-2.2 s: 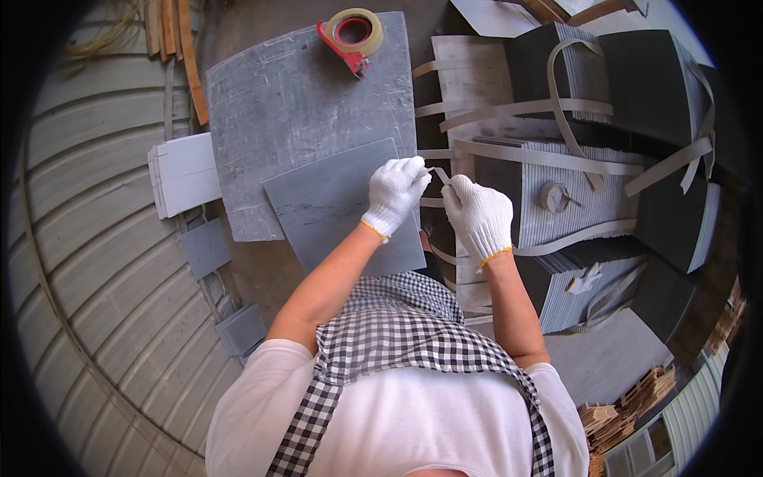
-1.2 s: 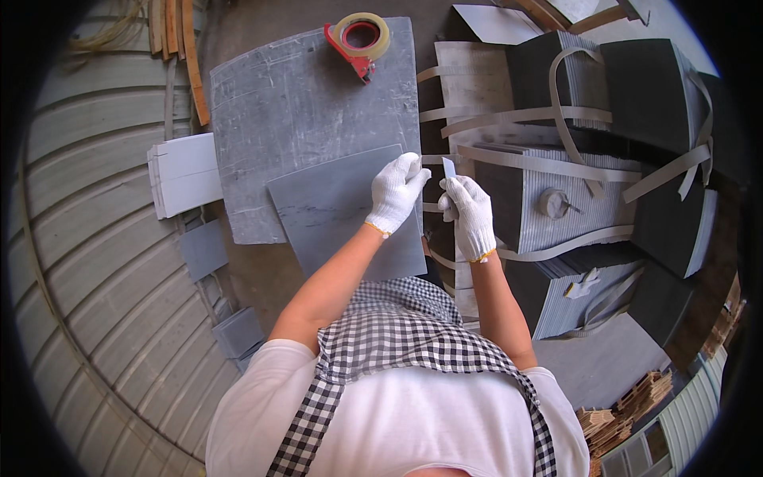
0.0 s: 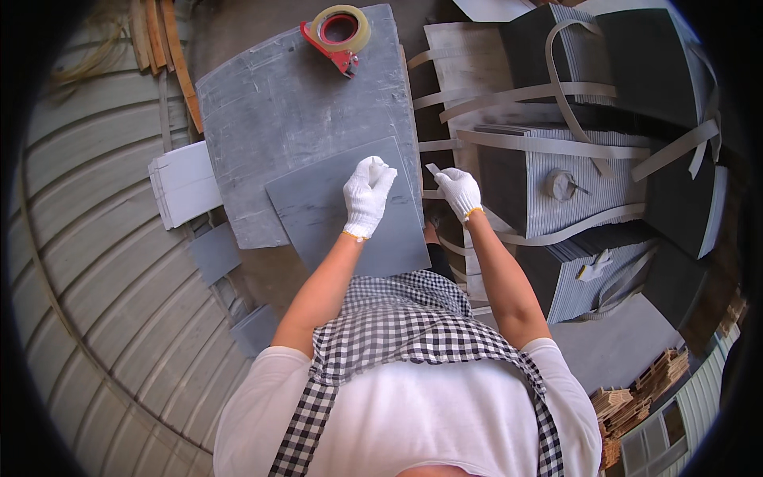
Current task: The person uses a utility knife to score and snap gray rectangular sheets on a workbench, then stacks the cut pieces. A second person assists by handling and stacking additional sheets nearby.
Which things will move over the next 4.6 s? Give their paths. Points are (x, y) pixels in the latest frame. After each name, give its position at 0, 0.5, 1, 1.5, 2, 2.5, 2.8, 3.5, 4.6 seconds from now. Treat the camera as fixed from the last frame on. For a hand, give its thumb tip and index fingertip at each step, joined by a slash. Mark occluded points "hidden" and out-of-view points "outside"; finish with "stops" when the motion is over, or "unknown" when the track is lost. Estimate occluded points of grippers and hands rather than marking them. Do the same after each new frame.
flat metal knife blade: (435, 172) (508, 188) (453, 146) (378, 100) stops
small white glue bottle: (378, 174) (378, 174) (409, 184) (382, 175) (391, 179) (422, 170) (419, 162) stops
left hand: (393, 172)/(382, 162) (388, 174)/(380, 163) (417, 185)/(411, 166) (393, 180)/(377, 163) (405, 187)/(392, 165) (384, 165)/(364, 141) stops
right hand: (438, 173)/(438, 177) (503, 195)/(507, 183) (429, 187)/(426, 168) (388, 107)/(388, 97) (404, 193)/(403, 168) (423, 180)/(429, 163) (423, 173)/(431, 159) (420, 166)/(426, 159) (422, 166)/(427, 160)

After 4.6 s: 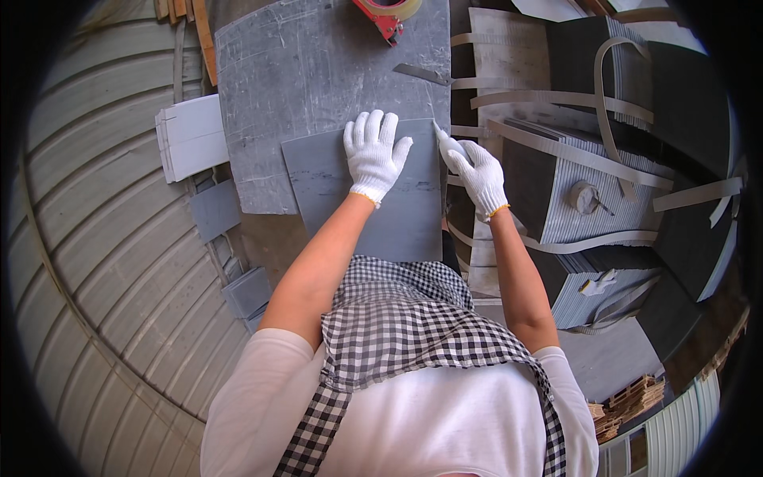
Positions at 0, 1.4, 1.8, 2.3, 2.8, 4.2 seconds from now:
flat metal knife blade: (421, 74) (421, 74) (421, 74) (421, 74) (419, 73) (568, 207)
small white glue bottle: (449, 148) (562, 193) (592, 203) stops
right hand: (451, 152)/(456, 147) (548, 193)/(559, 188) (586, 199)/(593, 198) (581, 208)/(588, 209) (431, 76)/(447, 57) (566, 209)/(564, 206)

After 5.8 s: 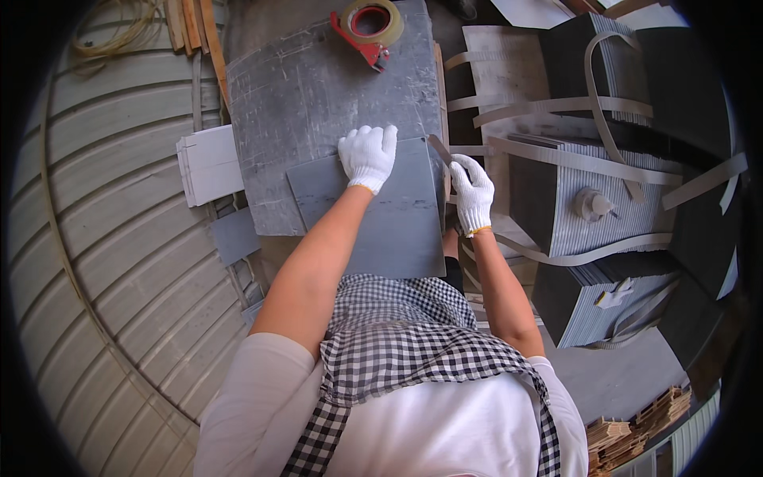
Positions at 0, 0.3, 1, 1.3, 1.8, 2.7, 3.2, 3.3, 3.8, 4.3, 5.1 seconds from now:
flat metal knife blade: (441, 150) (438, 150) (425, 156) (441, 151) (452, 135) (436, 139) (439, 138) (444, 138) (455, 103) (477, 110) (435, 135)
right hand: (453, 166)/(454, 158) (454, 165)/(456, 157) (439, 168)/(445, 167) (446, 160)/(451, 159) (460, 154)/(462, 155) (434, 161)/(441, 157) (441, 162)/(445, 158) (445, 161)/(447, 159) (454, 126)/(447, 128) (466, 131)/(462, 132) (432, 158)/(440, 153)

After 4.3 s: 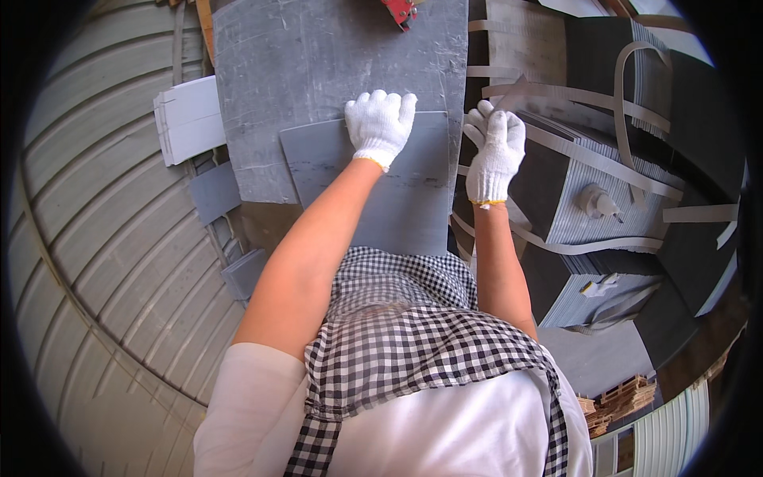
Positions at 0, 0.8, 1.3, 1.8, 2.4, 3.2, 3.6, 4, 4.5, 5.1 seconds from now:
flat metal knife blade: (511, 94) (456, 109) (456, 109) (456, 110) (453, 111) (470, 118) (523, 99) (457, 109) (447, 109) (465, 99)
left hand: (409, 98)/(395, 112) (411, 98)/(395, 111) (411, 98)/(396, 111) (411, 97)/(395, 111) (410, 97)/(393, 111) (409, 98)/(393, 112) (411, 98)/(395, 113) (419, 97)/(399, 110) stops
right hand: (493, 113)/(487, 111) (448, 133)/(456, 128) (448, 131)/(459, 120) (448, 131)/(456, 120) (446, 132)/(453, 124) (465, 143)/(465, 139) (501, 116)/(495, 111) (483, 120)/(479, 110) (475, 112)/(474, 112) (481, 116)/(482, 108)

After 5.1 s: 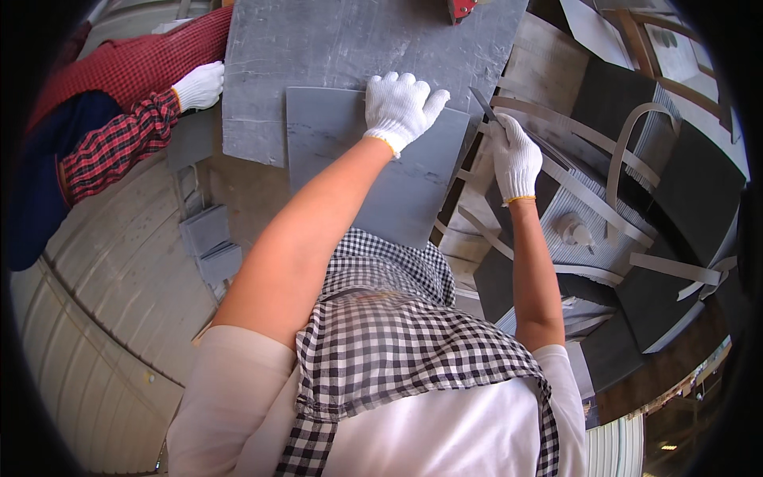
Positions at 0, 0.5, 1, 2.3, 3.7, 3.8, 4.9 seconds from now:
flat metal knife blade: (483, 105) (474, 118) (475, 116) (471, 125) (555, 251) (564, 252) (569, 247)
left hand: (443, 95)/(418, 100) (440, 94)/(417, 100) (440, 94)/(417, 101) (438, 90)/(414, 99) (421, 71)/(395, 75) (422, 72)/(395, 75) (437, 83)/(415, 91)
right hand: (494, 125)/(496, 118) (462, 139)/(470, 134) (461, 137)/(468, 132) (458, 144)/(464, 142) (539, 252)/(536, 250) (552, 254)/(547, 252) (427, 205)/(418, 198)

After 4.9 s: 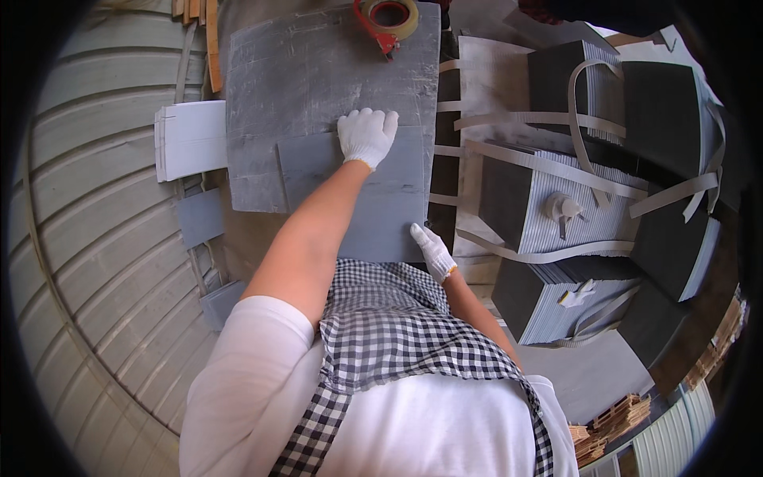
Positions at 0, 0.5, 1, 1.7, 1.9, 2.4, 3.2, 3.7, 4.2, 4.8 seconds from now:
gray square tile: (355, 197) (354, 199) (365, 194) (289, 153) (267, 130) (279, 125) (260, 124) stops
left hand: (392, 114)/(379, 127) (356, 146)/(345, 132) (292, 208)/(309, 221) (224, 170)/(243, 187) (213, 147)/(227, 164) (223, 139)/(225, 154) (367, 111)/(344, 78) (388, 222)/(395, 194) (368, 185)/(366, 161) (394, 187)/(380, 161)
right hand: (416, 225)/(410, 225) (418, 225)/(416, 234) (416, 231)/(420, 233) (343, 193)/(363, 197) (316, 164)/(333, 166) (343, 187)/(350, 179) (411, 218)/(413, 212) (460, 254)/(464, 249) (463, 272)/(462, 271) (496, 268)/(493, 268)

